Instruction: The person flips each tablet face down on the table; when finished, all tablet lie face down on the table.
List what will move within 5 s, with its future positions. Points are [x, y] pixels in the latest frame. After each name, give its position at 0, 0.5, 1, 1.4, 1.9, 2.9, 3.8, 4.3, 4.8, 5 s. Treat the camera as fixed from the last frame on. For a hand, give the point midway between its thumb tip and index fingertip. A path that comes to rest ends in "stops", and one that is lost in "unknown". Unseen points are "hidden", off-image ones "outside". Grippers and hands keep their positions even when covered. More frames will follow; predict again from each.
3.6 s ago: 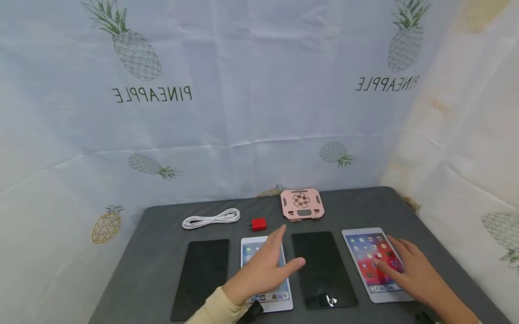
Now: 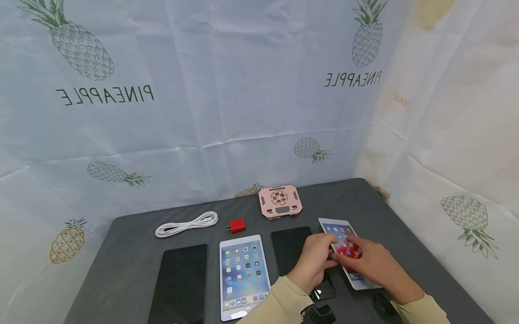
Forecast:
gold tablet with white front and red wallpaper: [349, 254] [350, 252] [349, 253] [352, 251] [360, 246] [374, 243] [361, 249] [359, 252] stops
left hand: [340, 241] [343, 241] [346, 240] [346, 238] [343, 239] [353, 250] [344, 246] [343, 246] [343, 251] [345, 251]
right hand: [344, 248] [341, 248] [338, 252] [342, 253] [354, 241] [388, 228] [382, 240] [378, 245] stops

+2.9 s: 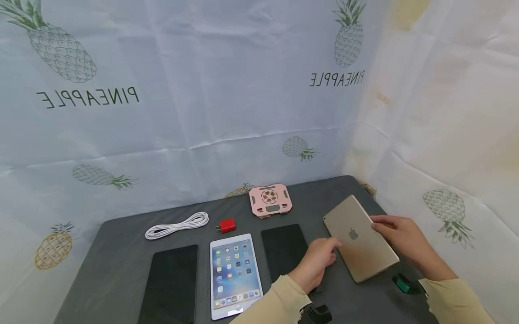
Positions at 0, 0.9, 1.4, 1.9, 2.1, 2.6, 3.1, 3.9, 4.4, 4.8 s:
gold tablet with white front and red wallpaper: [359, 238] [348, 245] [346, 247] [343, 248] stops
left hand: [340, 246] [331, 242] [330, 242] [330, 247] [332, 247] [339, 252] [337, 252] [277, 243] [272, 251] [272, 252]
right hand: [373, 224] [368, 235] [364, 240] [361, 241] [361, 241] [360, 242] [357, 243] [301, 238] [295, 243] [294, 243]

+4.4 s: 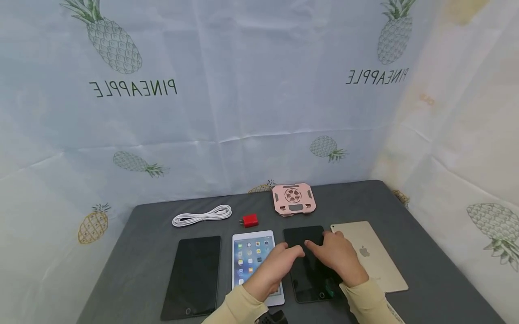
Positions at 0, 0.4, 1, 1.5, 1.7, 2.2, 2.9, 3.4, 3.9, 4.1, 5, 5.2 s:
gray tablet with black front: [314, 263] [314, 263] [314, 262] [314, 262] [314, 261] [314, 260] [311, 258] [310, 258] [309, 257] [310, 256] [330, 249] [337, 249]
left hand: [296, 251] [296, 251] [297, 250] [296, 247] [296, 246] [294, 244] [296, 243] [291, 239] [290, 237] [291, 236] [307, 244] [306, 242]
right hand: [318, 245] [317, 245] [317, 244] [314, 243] [313, 243] [311, 243] [302, 248] [298, 252] [297, 249] [298, 247] [328, 233] [340, 231]

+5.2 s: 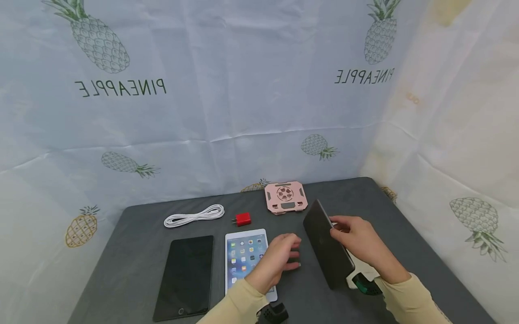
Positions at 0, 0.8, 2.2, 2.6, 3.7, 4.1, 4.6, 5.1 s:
gray tablet with black front: [328, 245] [319, 249] [306, 259] stops
left hand: [298, 239] [297, 247] [289, 250] [292, 250] [267, 248] [227, 250] [230, 256] [230, 255]
right hand: [330, 228] [333, 231] [325, 254] [323, 253] [303, 245] [263, 253] [259, 260] [258, 260]

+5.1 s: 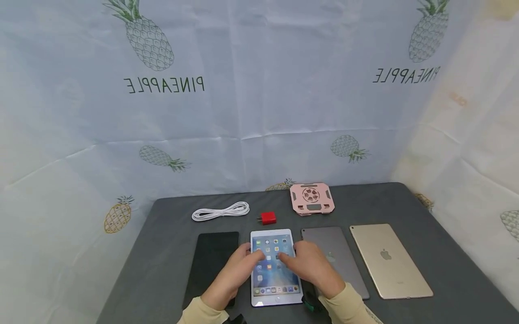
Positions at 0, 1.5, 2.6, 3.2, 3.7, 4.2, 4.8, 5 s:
gold tablet with white front and blue wallpaper: [275, 266] [275, 264] [278, 260] [283, 257] [287, 255] [293, 254] [309, 254] [309, 254]
left hand: [257, 252] [253, 246] [257, 241] [266, 236] [274, 233] [275, 232] [279, 239] [277, 246]
right hand: [285, 259] [285, 260] [283, 251] [279, 245] [283, 244] [289, 243] [312, 237] [315, 238]

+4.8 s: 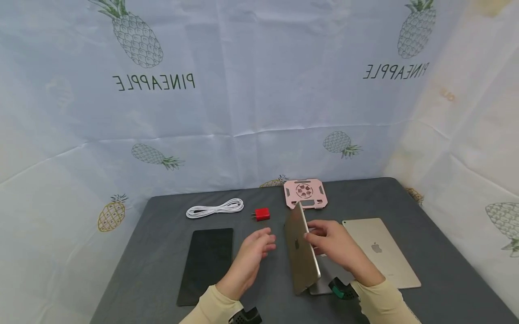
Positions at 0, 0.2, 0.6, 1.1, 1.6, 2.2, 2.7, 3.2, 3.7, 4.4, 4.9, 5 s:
gold tablet with white front and blue wallpaper: [301, 249] [301, 250] [285, 249] [272, 255] [270, 261] stops
left hand: [271, 235] [270, 242] [263, 248] [248, 248] [249, 253] [254, 254] [252, 253] [253, 254] [254, 254] [239, 249] [180, 256] [180, 257]
right hand: [304, 233] [307, 234] [296, 233] [287, 246] [285, 258] [285, 256] [285, 257] [284, 257] [284, 255] [276, 245] [224, 249] [221, 251]

